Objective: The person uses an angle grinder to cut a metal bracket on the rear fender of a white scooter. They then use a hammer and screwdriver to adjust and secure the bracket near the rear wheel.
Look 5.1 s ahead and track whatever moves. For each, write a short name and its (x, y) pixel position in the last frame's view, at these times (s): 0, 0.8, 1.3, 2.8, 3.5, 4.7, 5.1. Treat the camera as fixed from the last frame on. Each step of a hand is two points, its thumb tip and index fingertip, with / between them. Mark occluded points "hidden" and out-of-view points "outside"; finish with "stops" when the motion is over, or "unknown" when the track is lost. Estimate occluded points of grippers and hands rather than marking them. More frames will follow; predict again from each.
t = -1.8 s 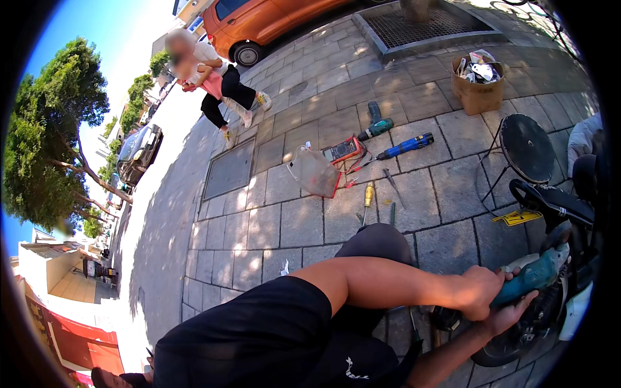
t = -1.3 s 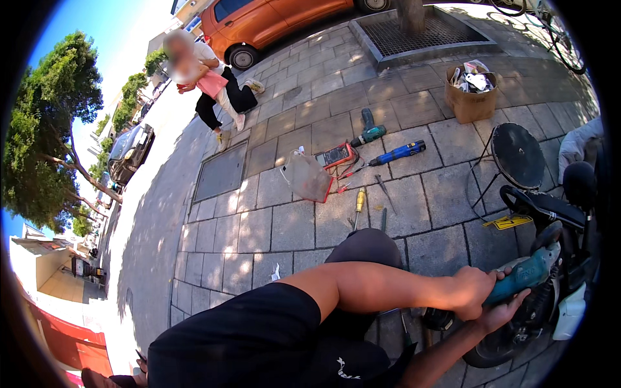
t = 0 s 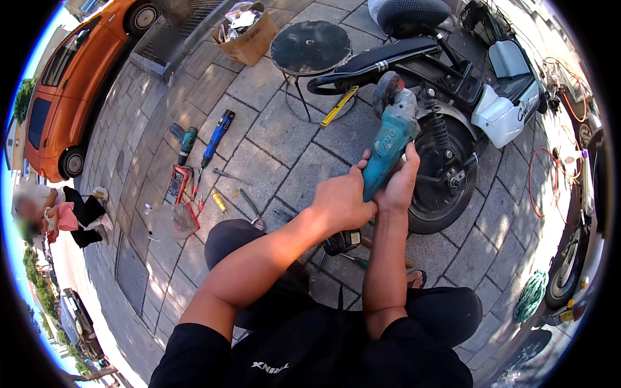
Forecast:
teal cordless angle grinder: (387, 147) (370, 154) (362, 154) (349, 135) (348, 132) (342, 128) (344, 128)
left hand: (369, 205)/(351, 176) (355, 203)/(346, 175) (344, 198)/(330, 159) (332, 187)/(321, 148) (330, 183)/(322, 148) (322, 178)/(318, 147) (323, 178)/(319, 147)
right hand: (414, 144)/(381, 143) (395, 157)/(366, 151) (395, 151)/(359, 146) (336, 128)/(333, 129) (333, 129)/(331, 131) (331, 127)/(335, 127) unknown

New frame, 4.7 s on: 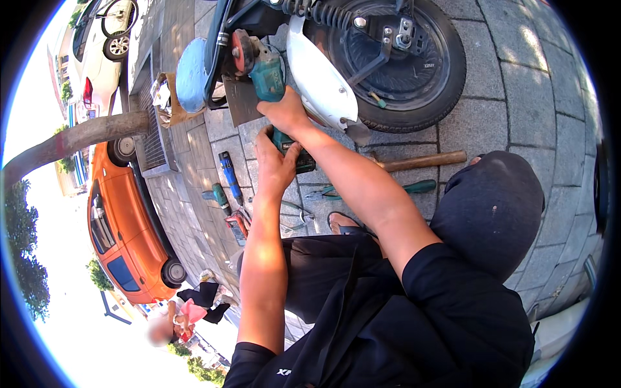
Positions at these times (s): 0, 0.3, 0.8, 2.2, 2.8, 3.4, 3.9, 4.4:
teal cordless angle grinder: (272, 94) (272, 93) (271, 93) (258, 103) (253, 100) (251, 98) stops

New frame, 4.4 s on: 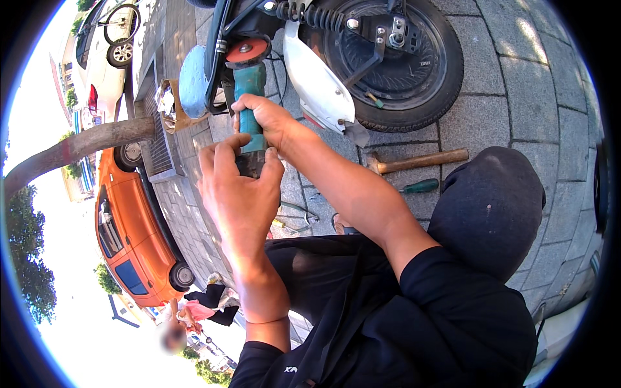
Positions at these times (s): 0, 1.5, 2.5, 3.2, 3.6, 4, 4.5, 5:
left hand: (265, 155)/(242, 140) (280, 153)/(255, 141) (286, 153)/(260, 139) stops
right hand: (232, 104)/(236, 108) (237, 105)/(239, 110) (241, 105)/(241, 111) stops

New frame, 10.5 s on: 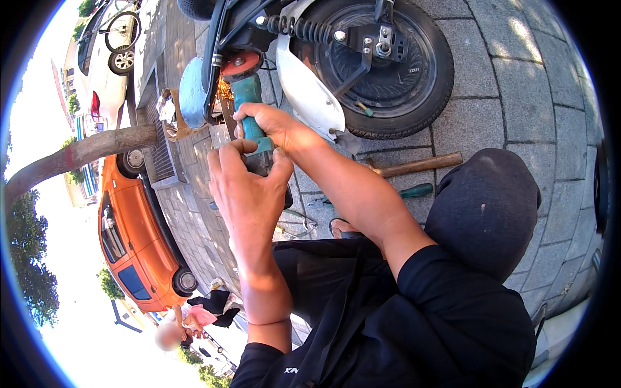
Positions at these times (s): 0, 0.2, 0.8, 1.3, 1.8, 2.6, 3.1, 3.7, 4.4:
teal cordless angle grinder: (248, 103) (248, 102) (249, 102) (249, 103) (250, 104) (250, 106) (249, 106) (258, 122) (282, 110)
left hand: (274, 155)/(247, 148) (276, 155)/(250, 149) (272, 152)/(245, 150) (275, 154)/(246, 151) (277, 156)/(248, 151) (274, 157)/(245, 153) (272, 155)/(242, 152) (282, 180)/(255, 176) (259, 209)/(224, 196)
right hand: (235, 114)/(236, 118) (235, 114)/(237, 118) (235, 113)/(236, 117) (236, 114)/(238, 119) (237, 115)/(237, 120) (235, 115)/(237, 119) (235, 114)/(236, 119) (242, 126)/(245, 130) (334, 44)/(263, 68)

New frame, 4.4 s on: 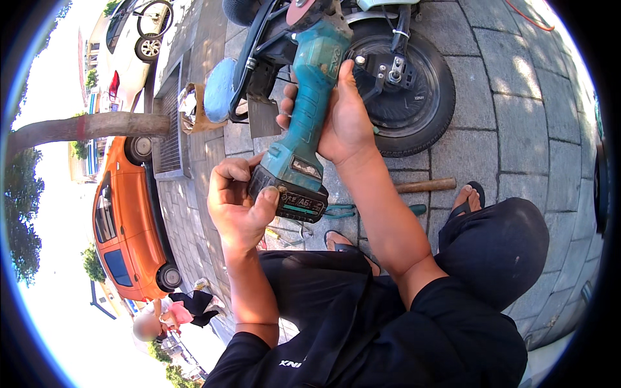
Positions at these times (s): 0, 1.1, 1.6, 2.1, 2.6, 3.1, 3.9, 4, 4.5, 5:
teal cordless angle grinder: (309, 109) (540, 87) (525, 140) (514, 137) (518, 132) stops
green-handled screwdriver: (414, 210) (414, 210) (414, 210) (414, 210) (421, 217) (382, 185) (298, 85) (297, 82) stops
left hand: (273, 188)/(244, 172) (353, 244)/(352, 227) (354, 249)/(349, 240) (389, 240)/(390, 233) (417, 218)/(417, 215) (368, 206)/(369, 186) (300, 94)/(298, 73) (300, 90)/(298, 69) (296, 85)/(296, 66) (296, 85)/(294, 65)
right hand: (355, 65)/(297, 74) (531, 67)/(532, 73) (520, 126)/(521, 133) (508, 155)/(517, 154) (403, 185)/(403, 172) (397, 199)/(394, 184) (395, 202)/(392, 197) stops

